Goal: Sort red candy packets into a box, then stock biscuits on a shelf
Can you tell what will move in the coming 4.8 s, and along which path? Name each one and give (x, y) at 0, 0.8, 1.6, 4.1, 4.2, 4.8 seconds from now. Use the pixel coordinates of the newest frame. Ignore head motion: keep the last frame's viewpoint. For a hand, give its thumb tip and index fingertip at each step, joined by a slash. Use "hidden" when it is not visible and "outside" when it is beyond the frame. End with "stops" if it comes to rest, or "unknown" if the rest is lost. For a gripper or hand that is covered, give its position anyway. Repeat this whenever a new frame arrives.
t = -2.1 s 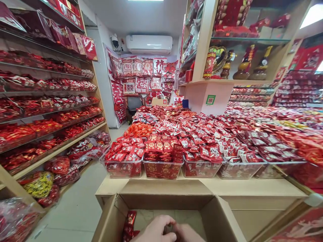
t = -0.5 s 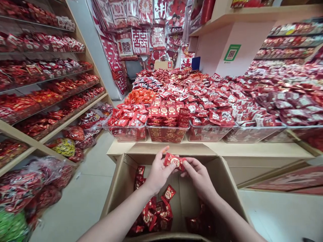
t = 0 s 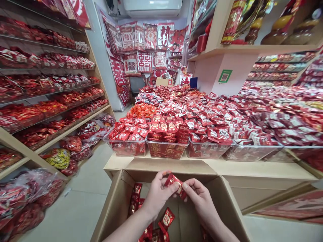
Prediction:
red candy packet: (176, 186) (181, 183) (187, 158) hidden hidden hidden
left hand: (178, 183)/(173, 174) (180, 188)/(180, 176) (173, 180)/(172, 175) unknown
right hand: (184, 185)/(184, 190) (182, 186)/(181, 184) (193, 155)/(191, 154) (165, 200)/(161, 191) unknown

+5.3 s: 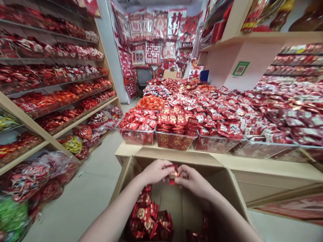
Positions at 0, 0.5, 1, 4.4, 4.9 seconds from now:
red candy packet: (174, 174) (176, 167) (175, 167) hidden hidden
left hand: (174, 172)/(174, 178) (175, 161)/(177, 166) (181, 170)/(180, 163) unknown
right hand: (175, 183)/(177, 181) (181, 167)/(181, 169) (180, 169)/(180, 171) unknown

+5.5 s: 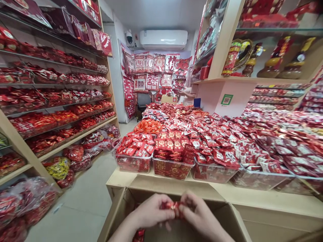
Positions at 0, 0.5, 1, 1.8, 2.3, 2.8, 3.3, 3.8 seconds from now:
red candy packet: (174, 208) (181, 195) (177, 194) (182, 201) (205, 129) (189, 128) (187, 131) (182, 131)
left hand: (177, 215)/(175, 213) (177, 189)/(183, 197) (176, 191)/(176, 193) (181, 198)/(182, 196) (161, 154)/(163, 150) (165, 133)/(164, 129) (166, 134)/(164, 132) (184, 134)/(183, 132)
right hand: (177, 207)/(179, 207) (186, 189)/(185, 196) (185, 193)/(184, 200) (185, 191)/(184, 195) (208, 127)/(208, 129) (188, 129)/(188, 128) (187, 131)/(185, 131) (182, 131)/(184, 132)

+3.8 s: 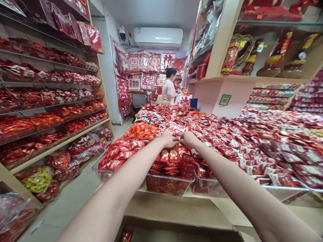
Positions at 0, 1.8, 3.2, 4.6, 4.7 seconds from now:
red candy packet: hidden outside outside (199, 174) (190, 136)
left hand: (181, 143)/(180, 140) outside outside/(181, 241) outside/(178, 240) outside

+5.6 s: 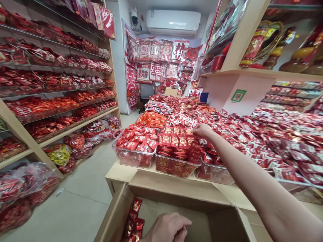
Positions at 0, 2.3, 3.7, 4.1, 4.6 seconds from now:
red candy packet: hidden hidden (188, 224) (191, 222) (192, 218)
red candy packet: hidden outside (171, 211) stops
left hand: (183, 233)/(192, 227) outside (186, 212)/(186, 213) (186, 212)/(185, 211) (184, 212)/(183, 212)
right hand: (193, 133)/(194, 134) outside (191, 216)/(192, 223) (195, 211)/(192, 218) (201, 211)/(192, 202)

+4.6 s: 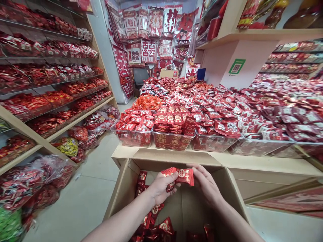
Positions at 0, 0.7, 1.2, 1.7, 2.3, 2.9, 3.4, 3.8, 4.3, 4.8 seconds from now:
red candy packet: (185, 176) (187, 172) (183, 180) (185, 173) (182, 176) (184, 173) (182, 121) (175, 123) stops
red candy packet: (170, 175) (170, 175) (169, 174) (172, 176) (170, 177) (168, 171) (164, 167) (165, 169) (167, 170) (168, 167)
left hand: (178, 173)/(178, 174) (182, 179)/(181, 175) (182, 177)/(179, 177) (182, 181)/(180, 179) (177, 177)/(179, 179) (175, 170)/(176, 169) (170, 168)/(169, 168) (171, 169)/(169, 172) (172, 171)/(170, 174) (174, 171)/(173, 169)
right hand: (191, 170)/(185, 166) (187, 175)/(183, 171) (183, 181)/(181, 178) (186, 176)/(186, 173) (185, 179)/(182, 178) (189, 174)/(185, 174) (187, 121)/(184, 121) (180, 120)/(177, 119) (181, 122)/(180, 123) (181, 119)/(180, 120)

